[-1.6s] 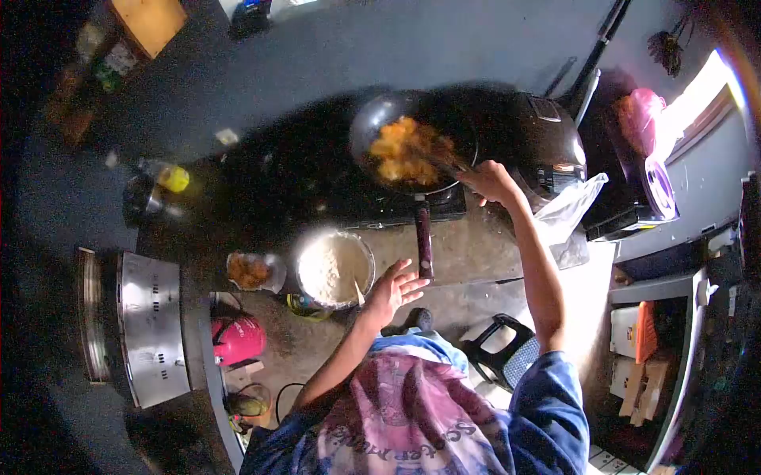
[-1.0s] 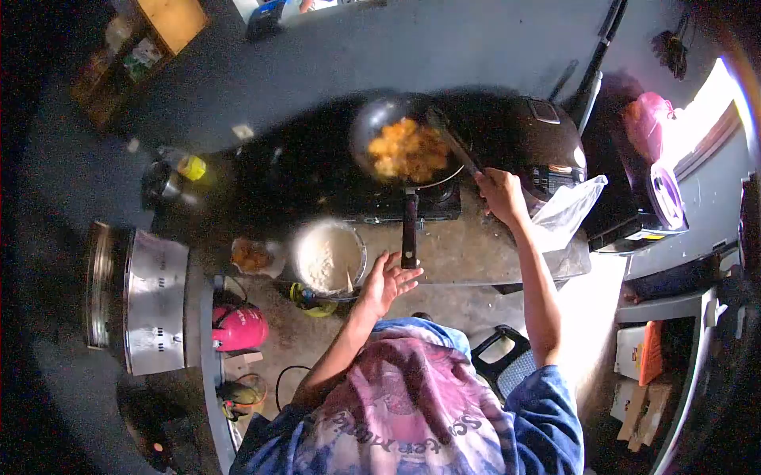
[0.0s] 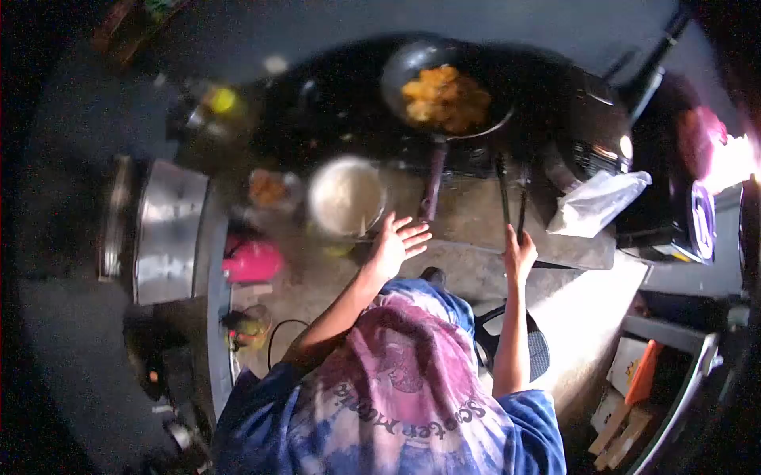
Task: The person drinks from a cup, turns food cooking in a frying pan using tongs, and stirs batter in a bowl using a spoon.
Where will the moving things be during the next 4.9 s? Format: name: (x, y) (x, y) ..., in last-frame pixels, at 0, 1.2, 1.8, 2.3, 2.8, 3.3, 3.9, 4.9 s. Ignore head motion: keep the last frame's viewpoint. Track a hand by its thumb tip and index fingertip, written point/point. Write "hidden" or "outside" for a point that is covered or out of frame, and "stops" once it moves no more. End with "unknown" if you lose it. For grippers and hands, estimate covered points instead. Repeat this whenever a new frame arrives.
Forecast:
metal tongs: (514, 202) (494, 207) stops
metal spoon: (363, 226) (352, 221) (348, 221) (316, 222) (360, 186) (362, 200) (344, 213) (338, 192)
left hand: (390, 213)/(411, 220) (308, 190)/(309, 192) (314, 185)/(338, 202) (300, 174)/(328, 190) (306, 186)/(331, 195) (301, 207)/(327, 208) (307, 189)/(331, 205) (300, 177)/(327, 198)
right hand: (511, 226)/(514, 237) (358, 231)/(366, 239) (360, 217)/(365, 225) (325, 234)/(331, 243) (377, 195)/(379, 196) (367, 208)/(370, 204) (357, 212)/(363, 218) (349, 199)/(353, 209)

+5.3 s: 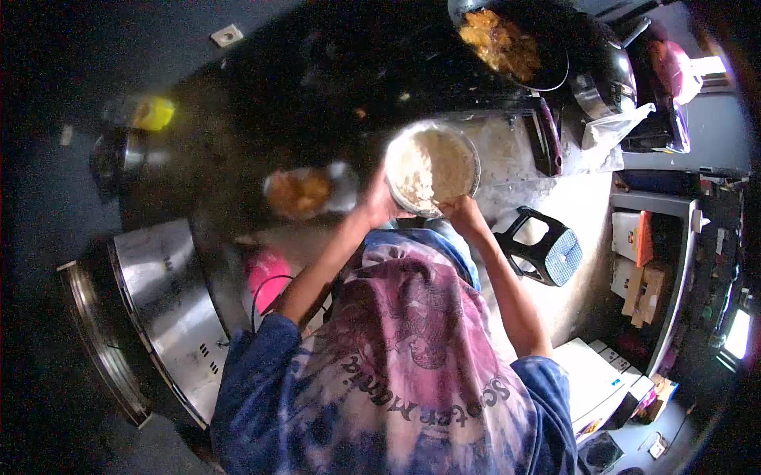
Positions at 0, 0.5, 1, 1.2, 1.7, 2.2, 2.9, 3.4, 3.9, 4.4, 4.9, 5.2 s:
metal spoon: (438, 204) (446, 188) (452, 172) (432, 190) (455, 175) (457, 172) (434, 200) (443, 203) (442, 200) (442, 202) (449, 189) (443, 196)
right hand: (447, 207)/(447, 210) (455, 197)/(458, 203) (468, 177)/(465, 179) (439, 199)/(443, 203) (466, 182)/(469, 185) (470, 180)/(472, 182) (447, 199)/(447, 200) (453, 200)/(453, 202) (452, 198)/(460, 202) (452, 197)/(453, 200) (458, 190)/(461, 193) (450, 196)/(453, 198)

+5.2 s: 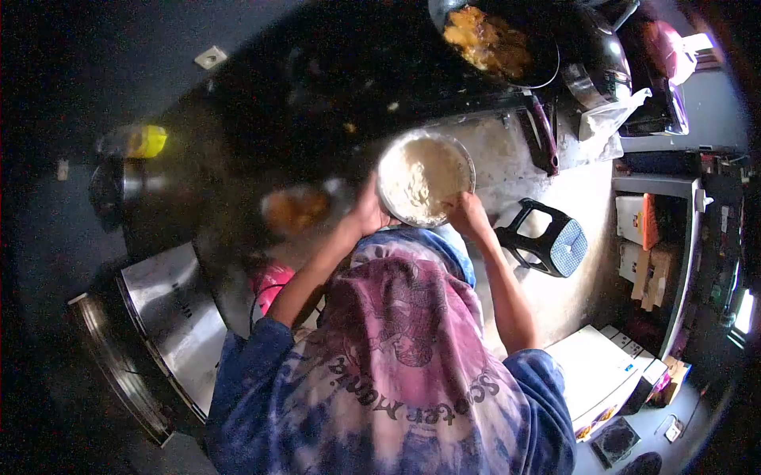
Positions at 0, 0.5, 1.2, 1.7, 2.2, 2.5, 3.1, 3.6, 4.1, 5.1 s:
metal spoon: (440, 203) (434, 203) (454, 183) (459, 183) (459, 183) (459, 183) (459, 183) (459, 183) hidden hidden
left hand: (373, 170)/(410, 182) (372, 172)/(406, 182) (372, 175)/(402, 179) (388, 197)/(404, 186) (378, 243)/(388, 243) (397, 258)/(392, 263) (423, 254)/(417, 261) (409, 295)/(400, 299) (463, 291)/(461, 284) (627, 385)/(619, 387)
right hand: (447, 203)/(450, 205) (442, 208)/(448, 212) (469, 188)/(467, 184) (491, 210)/(491, 209) (515, 247)/(516, 254) (522, 250)/(524, 254) (537, 249)/(540, 239) (563, 305)/(566, 313) (489, 373)/(492, 374) (596, 446)/(597, 443)

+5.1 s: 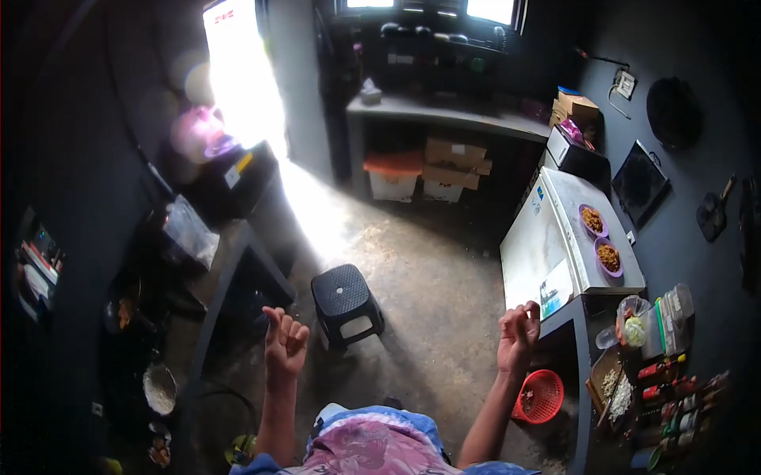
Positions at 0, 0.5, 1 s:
left hand: (264, 311)/(276, 323) (322, 316)/(327, 309) (318, 259)/(312, 257)
right hand: (521, 318)/(528, 307) (509, 330)/(521, 311) (415, 323)/(417, 327)

